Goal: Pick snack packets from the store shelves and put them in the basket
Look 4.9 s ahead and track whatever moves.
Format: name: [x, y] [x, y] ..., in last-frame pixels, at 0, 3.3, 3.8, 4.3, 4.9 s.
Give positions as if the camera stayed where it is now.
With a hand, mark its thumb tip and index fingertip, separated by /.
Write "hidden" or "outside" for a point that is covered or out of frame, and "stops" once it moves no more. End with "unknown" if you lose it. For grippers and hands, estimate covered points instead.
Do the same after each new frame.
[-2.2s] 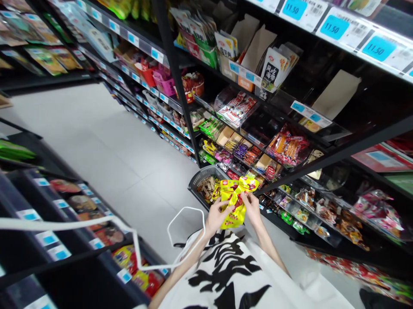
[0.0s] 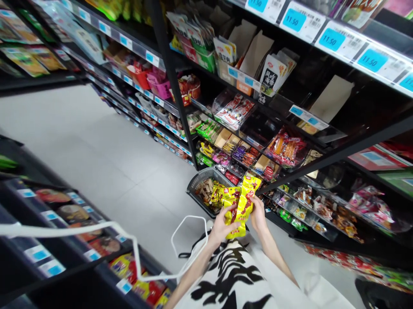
yellow snack packet: [233, 215] [342, 238] [343, 235] [341, 226] [334, 219]
left hand: [240, 223]/[236, 206] [349, 242]/[339, 234] [349, 245]/[337, 228] [346, 237]/[330, 217] [336, 228]/[323, 212]

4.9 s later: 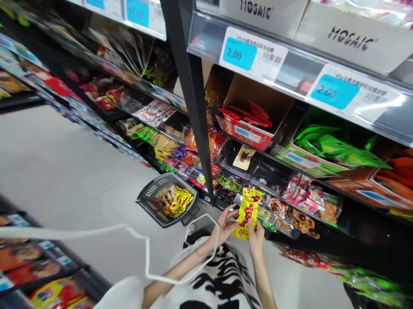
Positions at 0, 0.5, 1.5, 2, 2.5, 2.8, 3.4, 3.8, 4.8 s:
yellow snack packet: [248, 213] [249, 211] [242, 226] [234, 225] [234, 226] [239, 221] [233, 213] [239, 213] [240, 217]
left hand: [240, 223]/[236, 205] [242, 225]/[242, 214] [242, 236]/[244, 225] [233, 233]/[236, 225] [233, 235]/[236, 224] [233, 237]/[232, 217] [229, 226]/[230, 217] [228, 221]/[232, 218] [233, 228]/[232, 225]
right hand: [249, 219]/[246, 218] [247, 220]/[244, 218] [246, 214]/[243, 218] [238, 212]/[236, 219] [240, 212]/[236, 216] [247, 210]/[244, 215] [249, 209]/[244, 203] [247, 211]/[249, 208] [247, 211]/[248, 210]

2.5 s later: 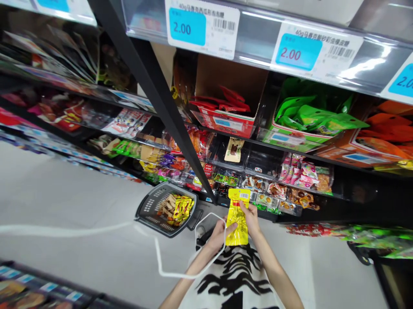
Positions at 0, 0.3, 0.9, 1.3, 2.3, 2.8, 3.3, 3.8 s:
yellow snack packet: [237, 216] [242, 211] [234, 205] [239, 204] [242, 207] [243, 214] stops
left hand: [238, 225]/[239, 214] [239, 227]/[234, 209] [233, 218]/[232, 210] [231, 214]/[235, 210] [237, 218]/[236, 216] [238, 215]/[234, 222] [236, 215]/[231, 223] [240, 216]/[236, 222]
right hand: [240, 203]/[237, 207] [247, 199]/[245, 205] [249, 197]/[243, 194] [247, 200]/[248, 196] [247, 200]/[249, 199] [244, 204]/[246, 202] stops

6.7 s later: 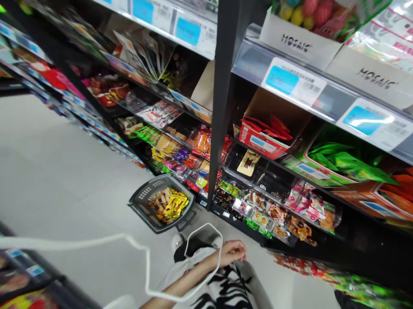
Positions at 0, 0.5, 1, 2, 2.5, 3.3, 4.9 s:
yellow snack packets with red print: hidden hidden hidden hidden [159, 202] [160, 203] [85, 222]
left hand: [247, 253]/[246, 254] [220, 242]/[222, 242] [164, 224]/[172, 216] [48, 222]/[41, 224] [143, 215]/[147, 217] [160, 228]/[163, 228] unknown

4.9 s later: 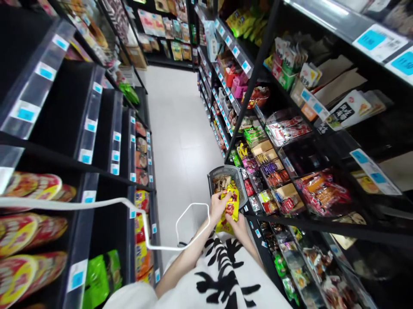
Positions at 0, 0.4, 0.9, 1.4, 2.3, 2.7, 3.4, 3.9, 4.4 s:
yellow snack packets with red print: [228, 210] [233, 216] [232, 217] [234, 222] [244, 222] stops
right hand: [226, 216]/[226, 216] [236, 209]/[234, 209] [237, 203]/[234, 205] [243, 206]/[240, 207] unknown

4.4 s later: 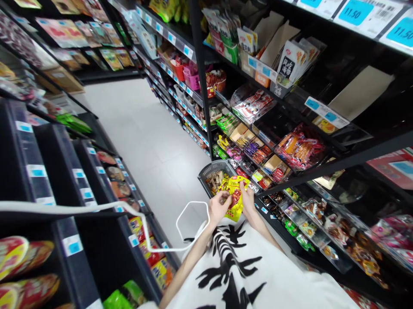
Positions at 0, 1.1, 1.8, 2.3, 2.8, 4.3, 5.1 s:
yellow snack packets with red print: [236, 198] [236, 201] [230, 207] [235, 196] [228, 190] [231, 198] [230, 198]
left hand: [231, 196]/[231, 196] [231, 195]/[231, 199] [229, 193]/[230, 193] [234, 200]/[233, 196] [225, 190]/[226, 189] [229, 193]/[225, 195] [227, 193]/[227, 195]
right hand: [242, 182]/[236, 186] [241, 185]/[237, 193] [232, 188]/[231, 189] [240, 184]/[239, 186] [232, 189]/[232, 188] stops

